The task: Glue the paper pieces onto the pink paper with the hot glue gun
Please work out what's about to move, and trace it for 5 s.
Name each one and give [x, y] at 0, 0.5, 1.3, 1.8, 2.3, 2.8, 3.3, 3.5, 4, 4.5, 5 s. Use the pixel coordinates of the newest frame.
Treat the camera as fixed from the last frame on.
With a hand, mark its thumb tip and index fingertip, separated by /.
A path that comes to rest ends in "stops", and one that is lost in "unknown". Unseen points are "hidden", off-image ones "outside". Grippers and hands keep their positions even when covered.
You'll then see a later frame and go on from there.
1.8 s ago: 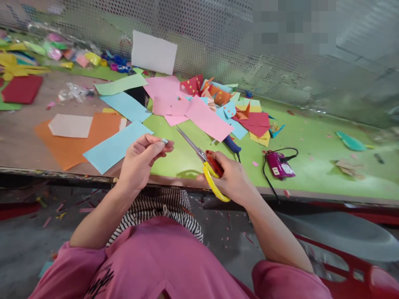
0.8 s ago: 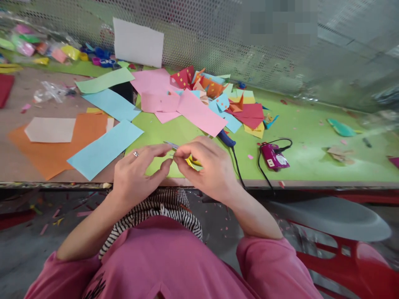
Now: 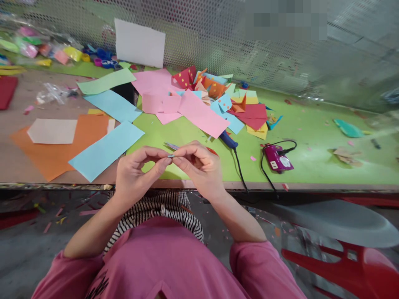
blue hot glue gun: [228, 140] [228, 140] [228, 140] [228, 140] [229, 134] [240, 119] [181, 98] [180, 98] [179, 107] stops
small light blue paper piece: [171, 155] [172, 153] [191, 138] [191, 138] [191, 138] [191, 138] hidden hidden hidden hidden hidden
folded pink paper cutout: [161, 103] [161, 103] [161, 103] [163, 103] [165, 102] [170, 102] [164, 110] [164, 110] stops
left hand: [169, 159]/[166, 158] [168, 157]/[168, 154] [127, 115]/[118, 123] [149, 104]/[143, 94] [152, 101]/[146, 92] [157, 105]/[154, 98] [155, 102]/[156, 106] [155, 102]/[155, 108] [163, 109]/[164, 111] stops
right hand: [172, 156]/[172, 158] [173, 150]/[175, 153] [206, 143]/[207, 146] [238, 143]/[238, 136] [228, 142]/[229, 131] [238, 128]/[236, 120] [179, 112]/[173, 115] [180, 107]/[171, 115] [177, 117]/[171, 121] [177, 116]/[172, 122] [176, 116]/[174, 125]

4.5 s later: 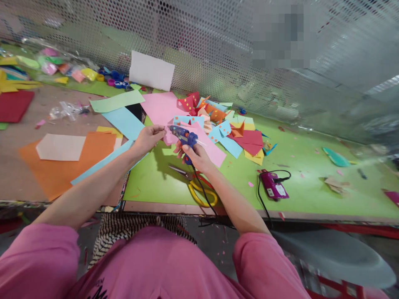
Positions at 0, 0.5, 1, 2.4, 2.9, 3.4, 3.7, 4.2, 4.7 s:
blue hot glue gun: [185, 138] [184, 138] [184, 138] [187, 138] [188, 139] [191, 141] [191, 141] [193, 139] [174, 153]
folded pink paper cutout: [170, 136] [170, 136] [170, 135] [170, 136] [170, 137] [171, 138] [170, 139] [170, 137] [178, 133]
right hand: [181, 145]/[175, 146] [180, 144]/[177, 148] [179, 144]/[178, 150] [184, 142]/[179, 148] [191, 136]/[179, 147] [191, 149]/[182, 149] [192, 152]/[182, 151] [194, 146]/[181, 150] [180, 157]/[178, 148]

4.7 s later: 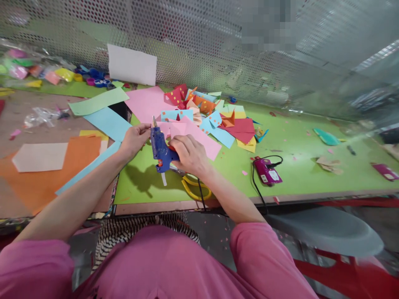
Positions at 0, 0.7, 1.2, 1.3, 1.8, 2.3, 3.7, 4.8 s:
blue hot glue gun: [160, 149] [171, 134] [173, 132] [173, 133] [172, 133] [173, 134] [172, 134] [201, 136]
folded pink paper cutout: [166, 129] [158, 133] [159, 132] [159, 132] [160, 133] [160, 133] [160, 132] [168, 131]
right hand: [169, 154]/[166, 144] [167, 138]/[170, 147] [167, 136]/[173, 147] [167, 136]/[173, 146] [166, 138]/[170, 142] [166, 138]/[169, 141] [166, 139]/[169, 142] [191, 142]/[196, 143]

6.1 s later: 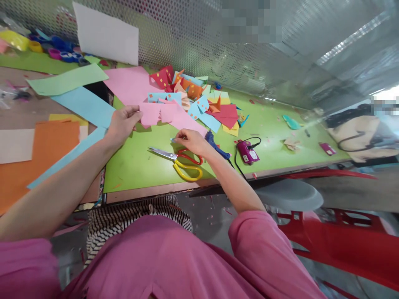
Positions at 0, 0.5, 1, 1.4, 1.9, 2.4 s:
right hand: [175, 140]/[175, 140] [175, 137]/[176, 134] [173, 138]/[175, 132] [175, 135]/[175, 133] [173, 139]/[175, 139] [173, 135]/[173, 133]

